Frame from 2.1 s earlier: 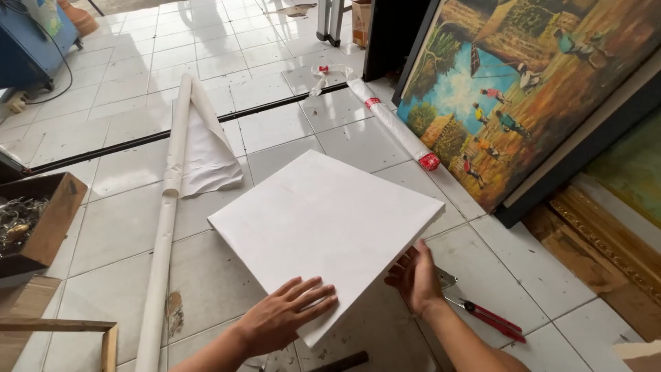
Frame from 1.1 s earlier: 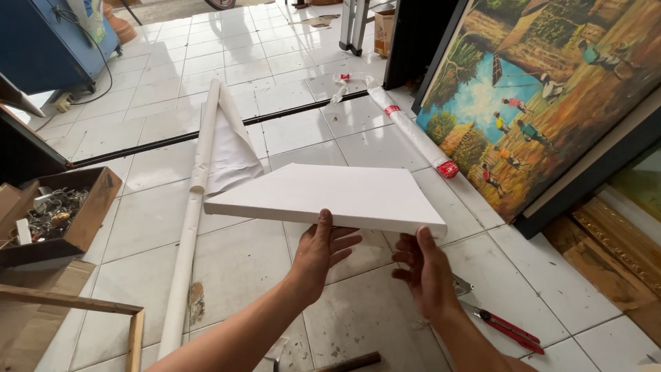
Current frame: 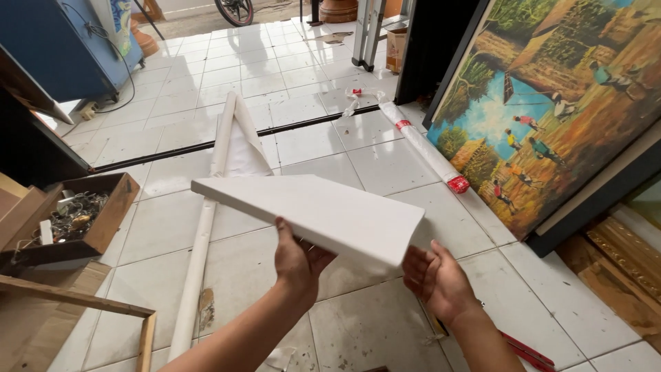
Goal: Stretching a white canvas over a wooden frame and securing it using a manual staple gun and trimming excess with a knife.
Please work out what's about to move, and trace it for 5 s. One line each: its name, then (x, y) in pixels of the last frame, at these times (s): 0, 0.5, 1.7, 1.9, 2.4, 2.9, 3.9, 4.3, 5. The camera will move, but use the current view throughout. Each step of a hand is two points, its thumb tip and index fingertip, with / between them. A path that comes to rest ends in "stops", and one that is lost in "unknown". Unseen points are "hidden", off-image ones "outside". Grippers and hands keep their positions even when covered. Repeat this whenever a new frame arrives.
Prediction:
white canvas on wooden frame: (318, 215) (341, 249) (342, 225) (353, 219) (331, 221) (336, 223) (343, 191) (388, 218) (366, 225)
left hand: (279, 220)/(306, 219) (252, 280)/(274, 291) (294, 267)/(266, 267) (326, 261)/(328, 276) (285, 266)/(271, 260) (274, 268)/(260, 263) (311, 213)/(305, 175) (293, 211)/(285, 188) (320, 183)/(323, 181)
right hand: (432, 242)/(409, 246) (403, 263)/(404, 267) (427, 250)/(415, 256) (386, 259)/(373, 261) (441, 252)/(450, 257) (440, 236)/(430, 250) (384, 219)/(390, 185) (382, 174)/(370, 157) (344, 175)/(339, 172)

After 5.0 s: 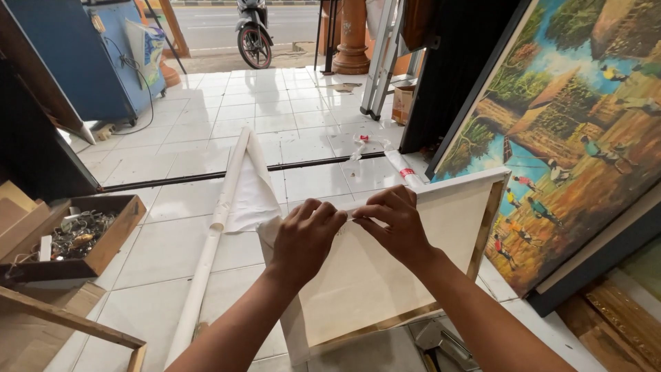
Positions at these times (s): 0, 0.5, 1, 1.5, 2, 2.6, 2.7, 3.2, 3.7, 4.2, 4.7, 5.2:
metal staple gun: (442, 343) (442, 343) (442, 343) (442, 343) (442, 343) (442, 343) (442, 343) (442, 343) (435, 346) (429, 271) (400, 250) (402, 253)
left hand: (334, 223)/(338, 222) (340, 218)/(335, 228) (364, 206)/(358, 204) (362, 213)/(354, 211) (362, 214)/(348, 207) (370, 213)/(348, 211) (372, 213)/(349, 211) (370, 215)/(348, 208) (363, 214)/(341, 209) (372, 221)/(347, 214) stops
right hand: (358, 218)/(355, 214) (356, 217)/(352, 213) (360, 224)/(361, 223) (370, 225)/(360, 224) (419, 258)/(412, 244) (381, 208)/(378, 196) (382, 208)/(377, 196) (427, 287)/(433, 265) (420, 367)/(449, 342) (419, 288)/(416, 275) (390, 245)/(391, 258) (394, 243)/(393, 264)

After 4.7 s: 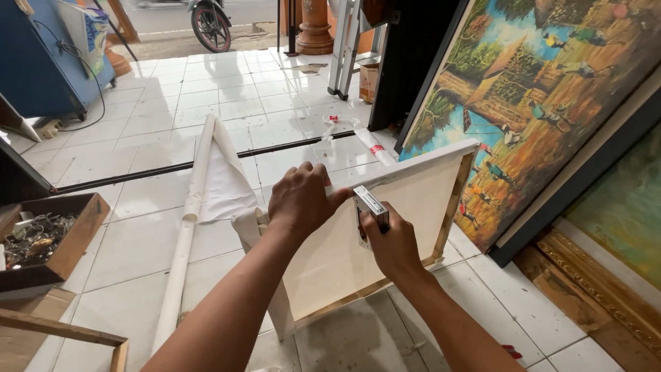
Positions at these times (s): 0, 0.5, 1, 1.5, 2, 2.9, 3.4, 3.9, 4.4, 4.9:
white canvas on wooden frame: (356, 243) (355, 244) (336, 236) (334, 225) (339, 243) (339, 230) (349, 234) (353, 239) (328, 242) (354, 213)
metal staple gun: (369, 212) (372, 216) (405, 283) (415, 294) stops
left hand: (346, 190)/(322, 188) (348, 192)/(322, 189) (299, 194)/(275, 192) (294, 192)/(267, 193) (283, 265)/(272, 217) (272, 220)/(270, 214) (307, 212)/(286, 202) (324, 238)/(303, 230) (307, 288)/(305, 309) (328, 232)/(308, 221)
right hand: (361, 212)/(364, 225) (366, 211)/(366, 231) (385, 287)/(408, 288) (398, 309)/(416, 290) (321, 228)/(318, 212) (289, 217)/(288, 215) (305, 228)/(304, 226) (345, 221)/(339, 202) (352, 288)/(348, 272) (337, 221)/(340, 213)

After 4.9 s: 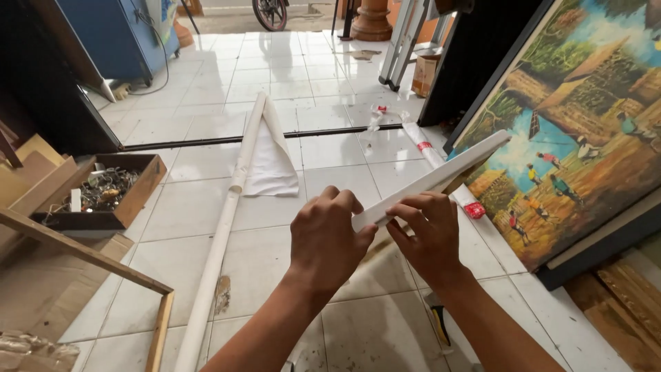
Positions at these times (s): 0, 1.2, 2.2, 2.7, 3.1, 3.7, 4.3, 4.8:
white canvas on wooden frame: (403, 212) (373, 209) (382, 209) (380, 212) (380, 210) (379, 218) (370, 204) (374, 202)
metal staple gun: (438, 315) hidden (420, 268) (381, 216) (384, 222) (440, 296) (437, 301) (437, 301)
left hand: (374, 227)/(354, 213) (347, 184)/(323, 182) (348, 196)/(323, 190) (349, 193)/(325, 189) (351, 197)/(328, 188) (341, 221)/(334, 183) (319, 209)/(311, 188) (299, 215)/(306, 199)
right hand: (382, 217)/(388, 209) (350, 196)/(354, 196) (417, 274)/(415, 268) (372, 210)/(379, 236) (375, 213)/(383, 242) (430, 310)/(449, 299) (358, 234)/(352, 247) (322, 192)/(330, 208)

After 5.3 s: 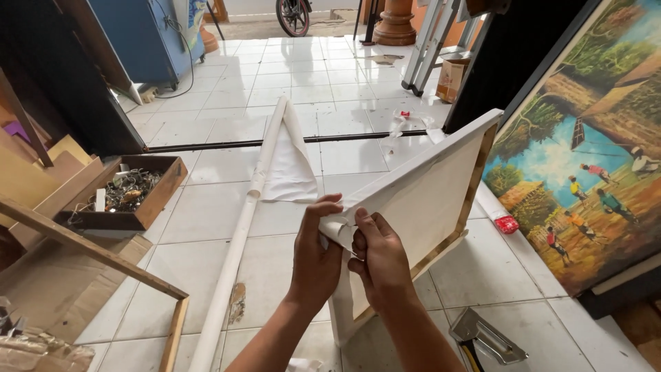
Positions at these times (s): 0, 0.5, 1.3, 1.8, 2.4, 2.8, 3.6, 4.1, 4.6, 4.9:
white canvas on wooden frame: (413, 212) (417, 213) (411, 228) (418, 223) (428, 216) (426, 222) (432, 218) (446, 217) (437, 219) (431, 215)
metal staple gun: (483, 339) (483, 339) (483, 339) (491, 343) (489, 273) (483, 292) (471, 327) (542, 371) stops
left hand: (336, 240)/(341, 214) (342, 240)/(346, 217) (355, 201)/(339, 195) (351, 206)/(336, 196) (363, 215)/(348, 204) (365, 218)/(348, 206) (394, 250)/(384, 209) (399, 245)/(403, 239) (401, 254)/(385, 238) (371, 246)/(374, 234)
right hand: (359, 210)/(360, 225) (359, 215)/(366, 235) (440, 283)/(443, 285) (452, 332)/(464, 327) (387, 235)/(393, 253) (388, 230)/(387, 264) (455, 336)/(465, 331) (419, 242)/(412, 247) (401, 236)/(411, 253) (381, 247)/(391, 247)

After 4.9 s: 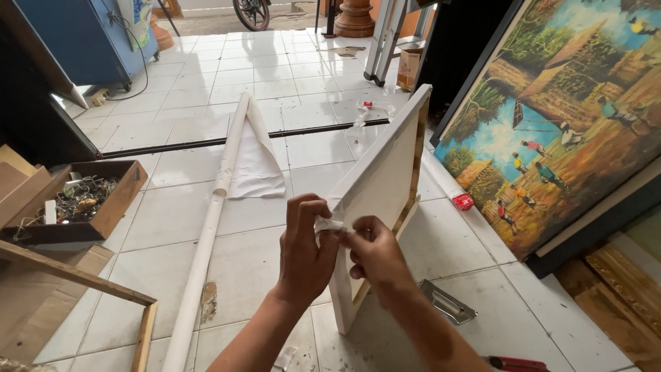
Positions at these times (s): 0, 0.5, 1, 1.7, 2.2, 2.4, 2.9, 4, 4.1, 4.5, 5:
white canvas on wooden frame: (380, 196) (380, 199) (390, 200) (391, 196) (386, 210) (389, 202) (391, 201) (392, 196) (392, 196) (391, 194) (386, 193)
left hand: (326, 231)/(326, 219) (336, 226)/(332, 212) (334, 220)/(331, 203) (308, 219)/(337, 198) (326, 212)/(337, 197) (311, 204)/(333, 194) (337, 199)/(340, 197) (337, 203)/(335, 200) (336, 199)/(335, 200) (336, 199)/(335, 201) (325, 189)/(326, 196)
right hand: (337, 231)/(347, 230) (340, 207)/(355, 220) (347, 198)/(353, 232) (365, 201)/(356, 208) (372, 178)/(375, 171) (340, 202)/(352, 193) (343, 197)/(344, 167) (343, 203)/(362, 180) (346, 201)/(363, 182) (342, 197)/(365, 170) (346, 193)/(368, 178)

